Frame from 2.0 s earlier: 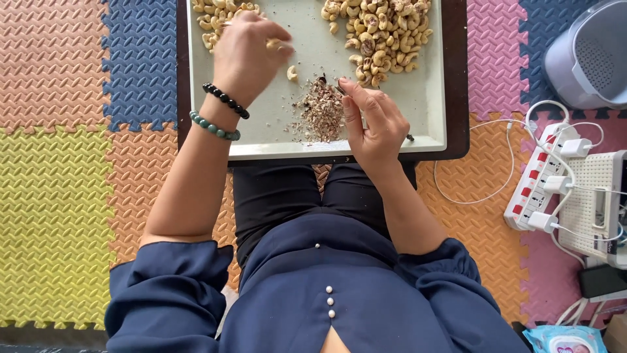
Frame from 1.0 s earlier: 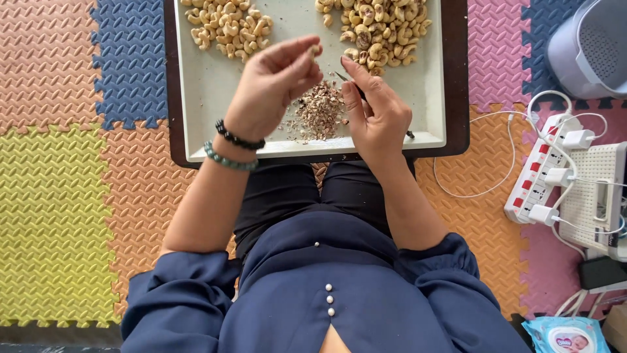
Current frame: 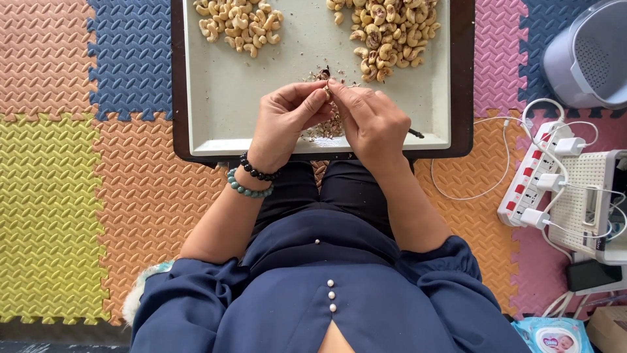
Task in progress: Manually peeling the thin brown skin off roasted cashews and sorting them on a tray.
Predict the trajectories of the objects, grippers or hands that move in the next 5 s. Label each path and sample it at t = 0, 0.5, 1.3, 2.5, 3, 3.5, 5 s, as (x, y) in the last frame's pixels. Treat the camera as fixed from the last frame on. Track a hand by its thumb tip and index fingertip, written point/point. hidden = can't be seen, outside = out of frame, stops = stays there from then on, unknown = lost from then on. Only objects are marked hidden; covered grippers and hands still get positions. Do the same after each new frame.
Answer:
left hand: (319, 93)/(322, 83) (313, 90)/(322, 82) (314, 92)/(318, 79) (328, 106)/(320, 82) stops

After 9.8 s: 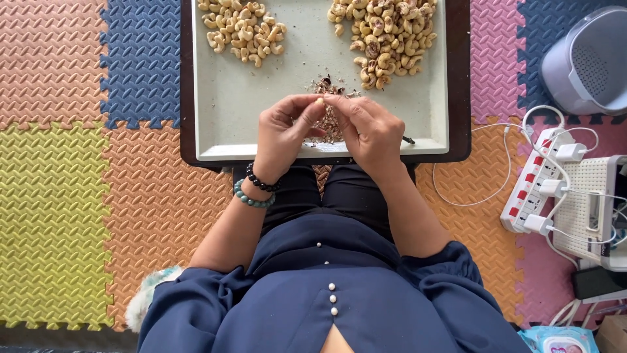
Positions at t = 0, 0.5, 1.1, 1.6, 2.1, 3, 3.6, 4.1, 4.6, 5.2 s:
roasted cashew: (339, 30) (339, 30) (339, 30) (333, 28) (329, 92) (322, 95) (321, 94) (323, 93) (324, 94) hidden
left hand: (319, 105)/(321, 98) (311, 99)/(317, 97) (284, 35)/(281, 18) (328, 33)/(333, 17) (324, 100)/(326, 82) (323, 102)/(320, 93) (324, 103)/(316, 87) (321, 101)/(318, 84) (319, 101)/(318, 88) (293, 70)/(296, 66)
right hand: (336, 107)/(328, 98) (337, 108)/(328, 99) (332, 111)/(326, 95) (345, 100)/(343, 87) (338, 99)/(333, 84) (329, 100)/(323, 90) (332, 102)/(325, 87) (330, 103)/(326, 94) (336, 105)/(328, 98) (337, 103)/(332, 90)

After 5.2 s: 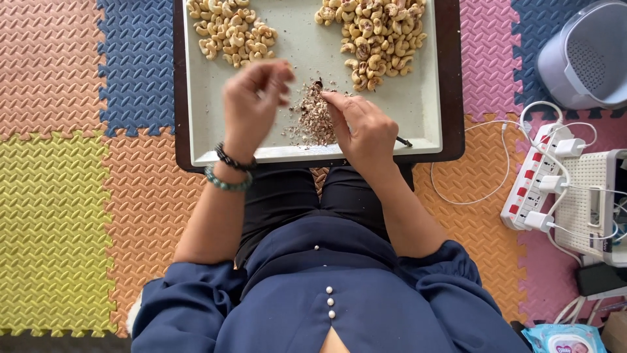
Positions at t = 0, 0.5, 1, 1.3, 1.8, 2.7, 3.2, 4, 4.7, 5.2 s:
roasted cashew: hidden (316, 89) (316, 93) (313, 92) (302, 73) (280, 37) stops
left hand: (287, 73)/(290, 69) (304, 81)/(315, 90) (307, 86)/(317, 97) (302, 82)/(311, 96) (289, 26)/(283, 8) (320, 97)/(318, 81) (319, 101)/(315, 88) (321, 102)/(314, 88) (322, 105)/(315, 89) (307, 94)/(314, 81)
right hand: (331, 104)/(326, 91) (330, 103)/(325, 92) (331, 100)/(324, 93) (336, 101)/(327, 92) (332, 101)/(326, 90) (327, 100)/(324, 79) (327, 100)/(316, 86) (327, 103)/(318, 90) (330, 96)/(319, 85) (334, 98)/(324, 86)

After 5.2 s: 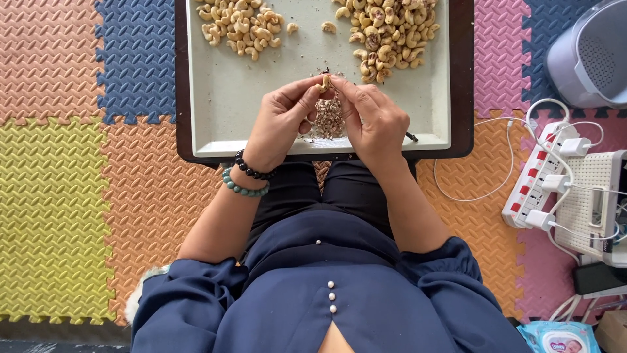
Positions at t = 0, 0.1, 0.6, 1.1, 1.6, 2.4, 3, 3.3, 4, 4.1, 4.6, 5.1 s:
roasted cashew: (326, 82) (326, 80) (325, 85) (326, 88) (324, 88) (323, 88) (322, 91) (320, 88) (328, 97) (326, 98) hidden hidden
left hand: (315, 89)/(323, 75) (314, 87)/(324, 74) (320, 94)/(323, 78) (318, 96)/(322, 82) (318, 94)/(322, 78) (319, 96)/(320, 78) (326, 100)/(320, 86) (322, 95)/(315, 80) (318, 100)/(325, 83) (318, 100)/(324, 83) (273, 46)/(275, 14) (322, 35)/(330, 9)
right hand: (344, 93)/(334, 81) (342, 96)/(333, 80) (339, 95)/(328, 83) (338, 96)/(329, 85) (337, 99)/(328, 87) (342, 98)/(331, 89) (337, 96)/(328, 88) (337, 101)/(327, 88) (339, 98)/(329, 89) (339, 98)/(330, 89) (342, 99)/(336, 85) (355, 92)/(350, 78)

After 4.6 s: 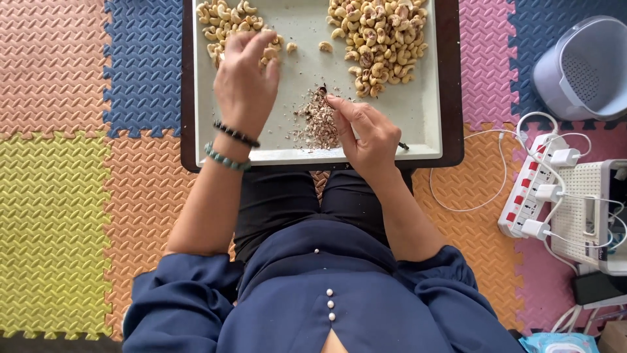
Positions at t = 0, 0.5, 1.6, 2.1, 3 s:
roasted cashew: (325, 46) hidden (316, 107) stops
left hand: (271, 61)/(273, 32) (318, 50)/(325, 26) (319, 117)/(312, 102) (319, 115)/(311, 102) (313, 114)/(312, 98)
right hand: (337, 111)/(331, 97) (349, 103)/(344, 91) (331, 114)/(322, 105) (329, 116)/(320, 104) (333, 115)/(323, 100)

